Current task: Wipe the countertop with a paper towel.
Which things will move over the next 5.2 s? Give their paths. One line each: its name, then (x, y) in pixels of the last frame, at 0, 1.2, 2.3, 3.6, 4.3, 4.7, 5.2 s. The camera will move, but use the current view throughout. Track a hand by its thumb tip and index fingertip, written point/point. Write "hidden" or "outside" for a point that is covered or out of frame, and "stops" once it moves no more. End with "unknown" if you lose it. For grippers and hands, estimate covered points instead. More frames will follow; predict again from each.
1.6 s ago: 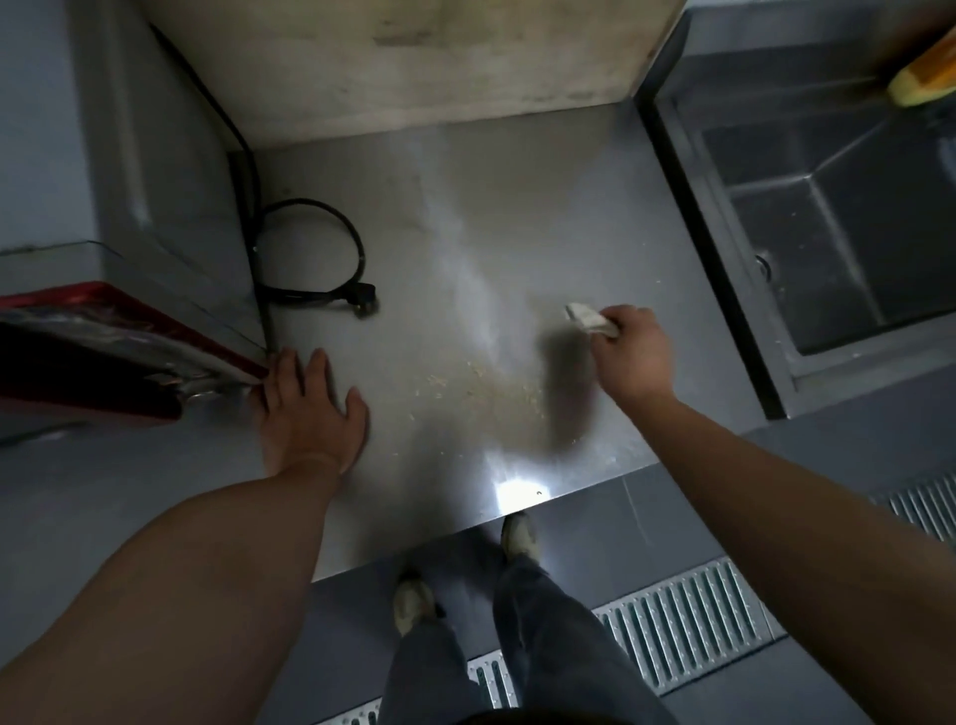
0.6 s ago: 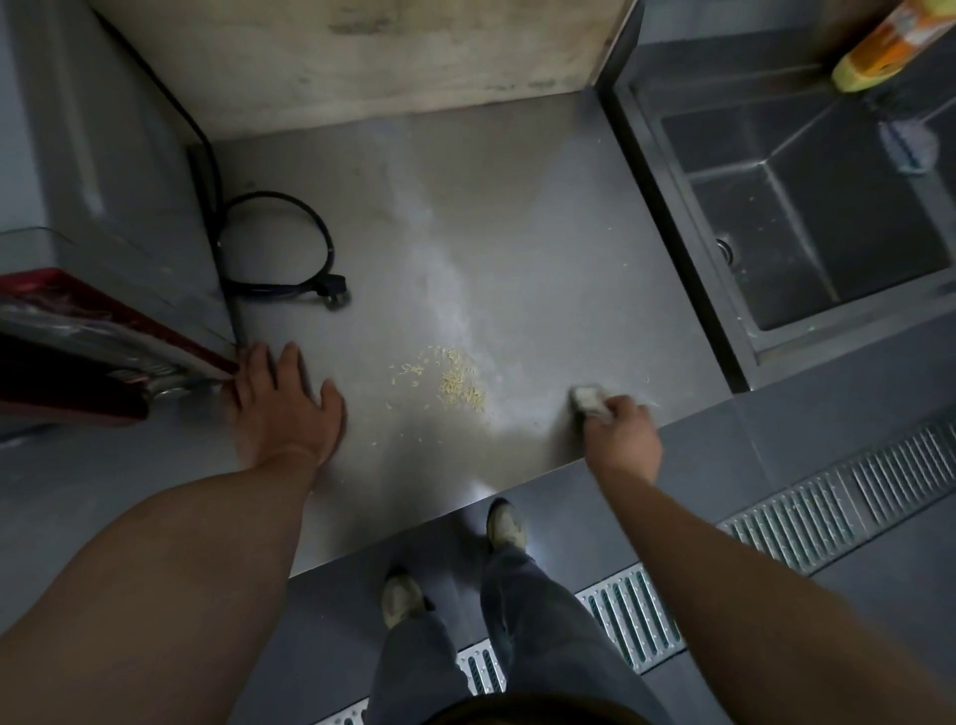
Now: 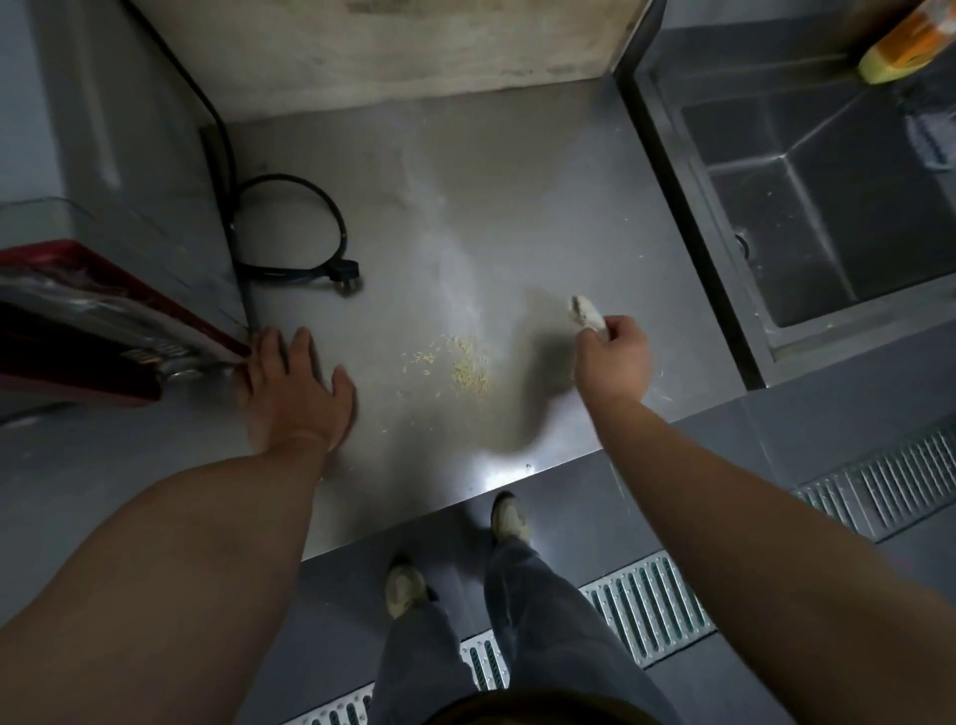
white paper towel: (589, 315) (426, 369) (69, 544) outside outside outside outside
left hand: (336, 370)/(297, 337) (219, 486)/(222, 485) outside outside outside outside outside
right hand: (589, 335)/(591, 328) (447, 381)/(443, 375) (77, 526)/(91, 511) outside outside outside outside

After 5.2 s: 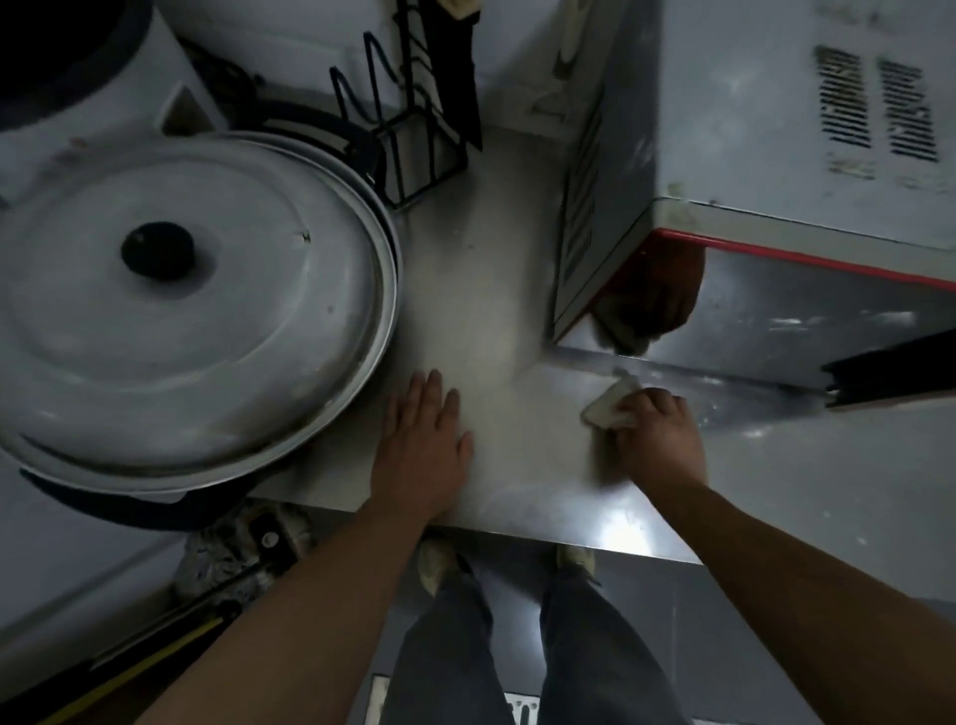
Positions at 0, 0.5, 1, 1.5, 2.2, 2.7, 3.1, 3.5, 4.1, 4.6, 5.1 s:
white paper towel: (611, 404) (475, 371) (495, 342) (535, 196) (530, 267) (545, 187) (495, 289) (564, 355) (598, 373) (664, 447) (495, 464)
left hand: (466, 435)/(447, 393) (458, 410)/(447, 363) (452, 409)/(445, 366) (448, 424)/(448, 372) (461, 428)/(457, 367) (456, 443)/(454, 383) (448, 429)/(447, 379) (447, 417)/(445, 369) stops
right hand: (630, 436)/(632, 414) (500, 391)/(490, 357) (461, 383)/(472, 341) (491, 207)/(507, 200) (481, 270)/(522, 258) (487, 182)/(516, 186) (452, 325)/(468, 293) (515, 370)/(539, 336) (548, 399)/(568, 370) (632, 481)/(636, 452) (507, 495)/(494, 474)

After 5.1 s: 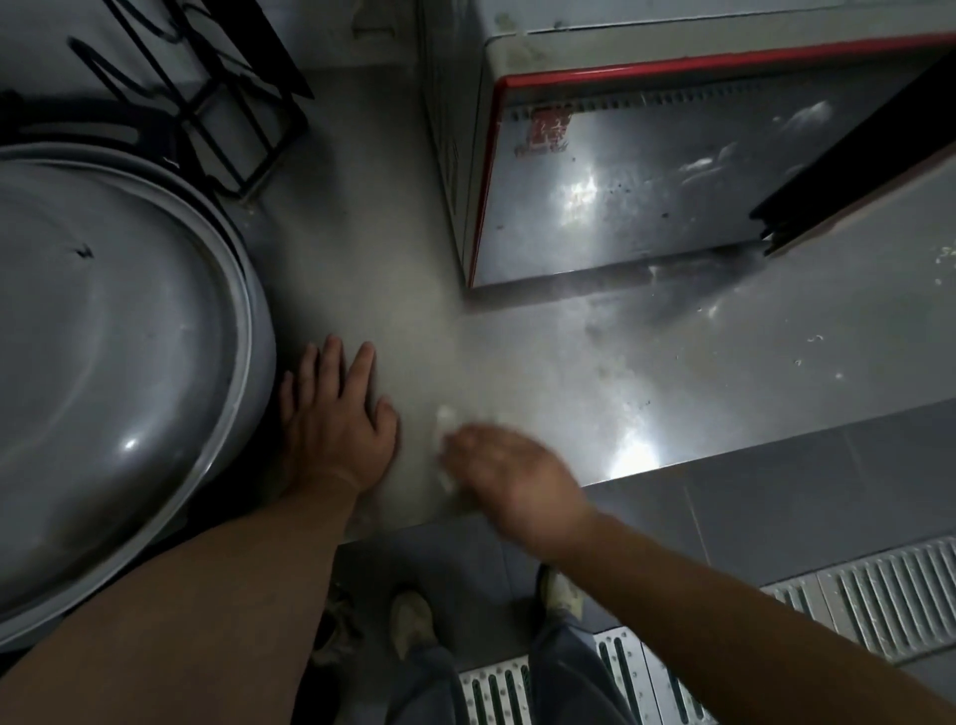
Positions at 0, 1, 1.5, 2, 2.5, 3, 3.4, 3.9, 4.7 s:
white paper towel: (447, 439) (581, 317) (614, 311) (618, 334) (572, 304) (649, 271) (802, 279) (605, 286) (701, 333)
left hand: (381, 403)/(362, 351) (521, 391)/(505, 344) (531, 397)/(494, 342) (521, 402)/(490, 345) (521, 400)/(487, 343) (520, 399)/(487, 344) (519, 401)/(486, 345) (517, 402)/(488, 344) (634, 370)/(607, 321)
right hand: (470, 468)/(448, 450) (596, 342)/(584, 315) (636, 333)/(627, 303) (635, 352)/(626, 328) (584, 325)/(574, 303) (646, 296)/(656, 253) (767, 295)/(799, 274) (596, 326)/(595, 287) (685, 373)/(677, 337)

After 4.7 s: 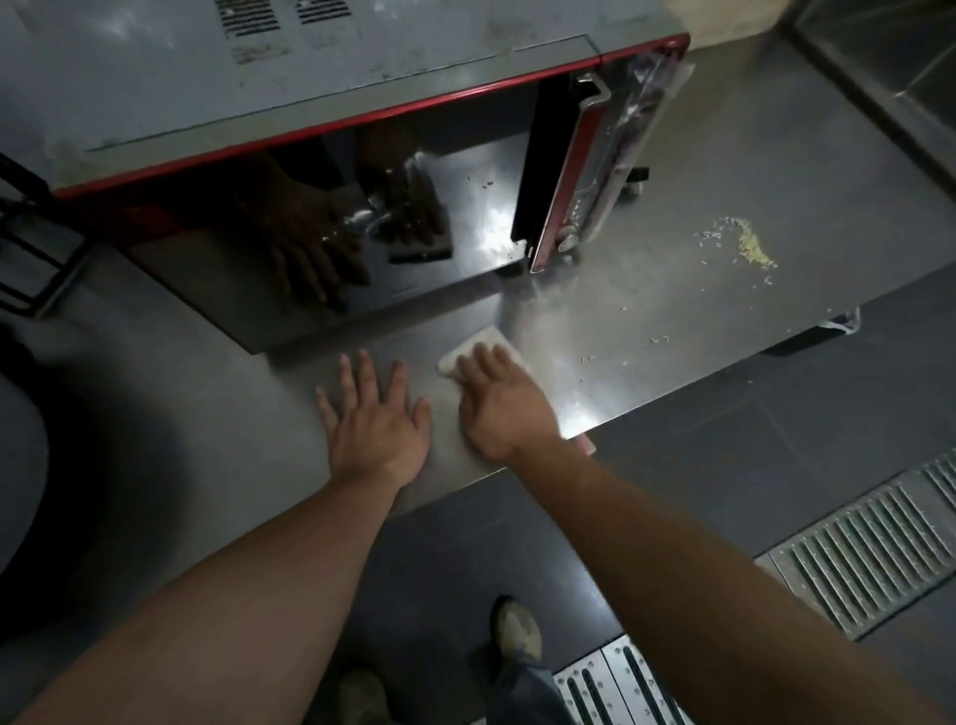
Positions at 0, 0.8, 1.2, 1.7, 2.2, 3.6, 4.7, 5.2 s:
white paper towel: (480, 351) (533, 314) (528, 375) (527, 373) (639, 311) (559, 319) (698, 285) (645, 273)
left hand: (420, 398)/(397, 357) (414, 406)/(389, 361) (412, 409)/(390, 363) (412, 408)/(390, 365) (412, 413)/(389, 368) (522, 363)/(498, 317) (580, 344)/(555, 309) (603, 333)/(571, 295)
right hand: (467, 392)/(466, 359) (556, 337)/(545, 316) (548, 399)/(535, 384) (552, 391)/(536, 371) (661, 331)/(655, 318) (584, 334)/(571, 321) (722, 307)/(713, 296) (659, 292)/(650, 282)

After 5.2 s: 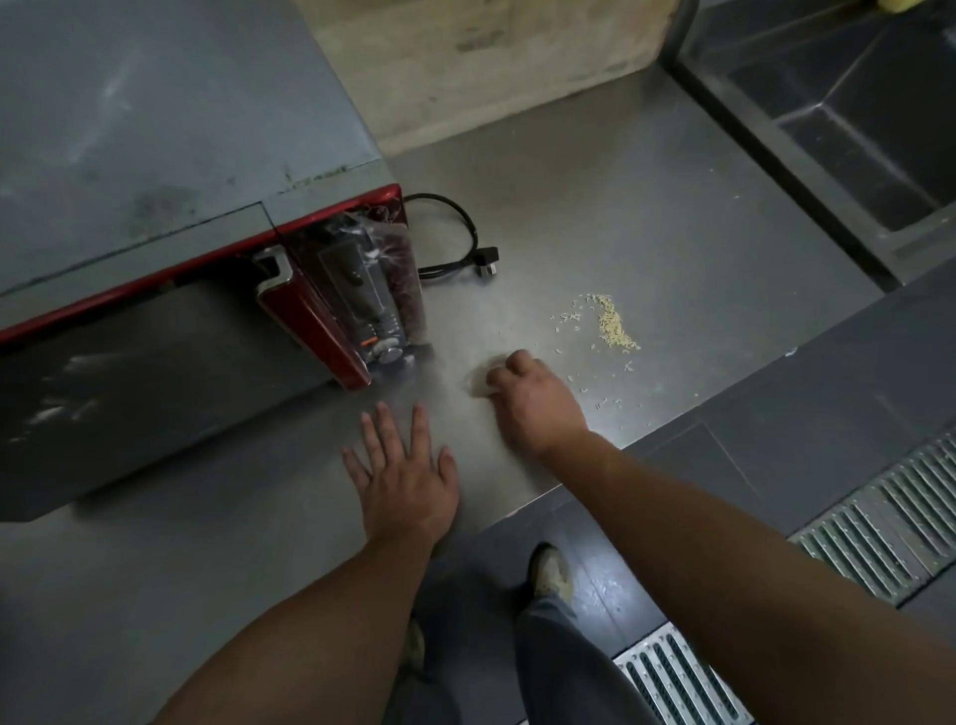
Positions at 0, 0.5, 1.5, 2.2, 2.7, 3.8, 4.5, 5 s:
white paper towel: (487, 375) (427, 376) (413, 369) (450, 309) (498, 305) (501, 270) (537, 280) (405, 209)
black power cord with plug: (451, 247) (451, 247) (451, 247) (451, 247) (451, 247) (451, 247) (451, 247) (462, 191)
right hand: (501, 397)/(494, 383) (449, 398)/(439, 383) (423, 402)/(416, 375) (437, 363)/(435, 321) (505, 334)/(494, 317) (515, 299)/(505, 281) (549, 303)/(544, 291) (420, 222)/(408, 213)

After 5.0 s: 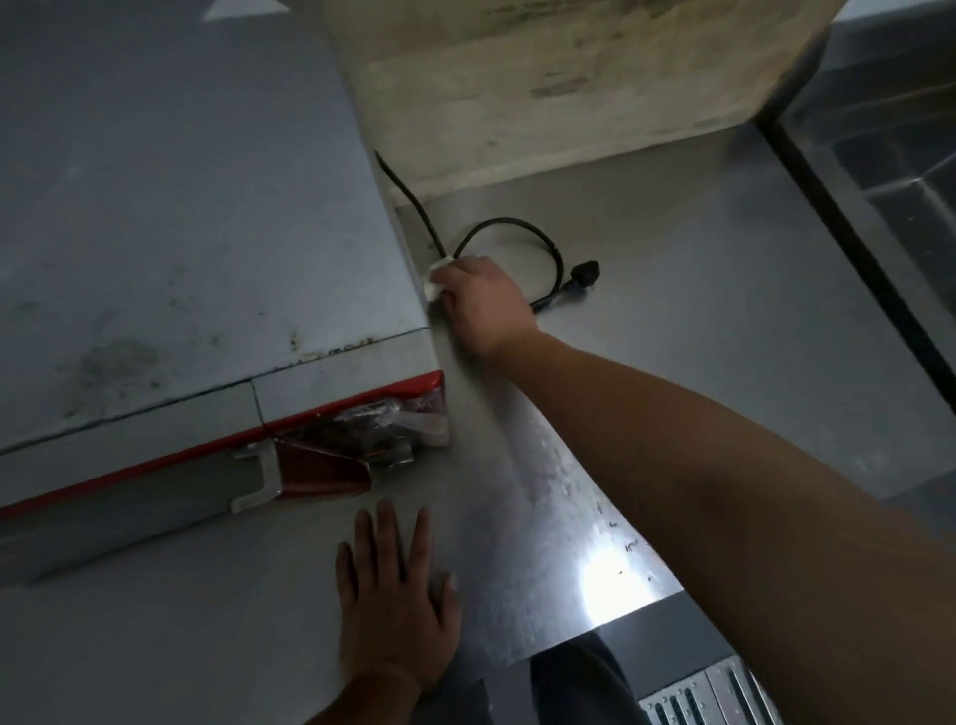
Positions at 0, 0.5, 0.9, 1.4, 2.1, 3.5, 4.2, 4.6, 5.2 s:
white paper towel: (438, 278) (465, 359) (488, 427) (543, 466) (547, 439) (498, 281) (455, 337) (561, 382) (577, 417)
black power cord with plug: (508, 265) (502, 275) (502, 275) (502, 275) (502, 275) (515, 216) (509, 232) stops
left hand: (446, 584)/(415, 515) (442, 583)/(412, 513) (444, 581)/(414, 512) (444, 579)/(411, 513) (505, 496)/(463, 448) (519, 494)/(472, 448) stops
right hand: (453, 297)/(441, 280) (456, 376)/(445, 354) (515, 442)/(502, 420) (574, 503)/(551, 482) (574, 471)/(557, 446) (525, 284)/(513, 269) (488, 353)/(456, 332) (587, 396)/(566, 382) (609, 449)/(588, 423)

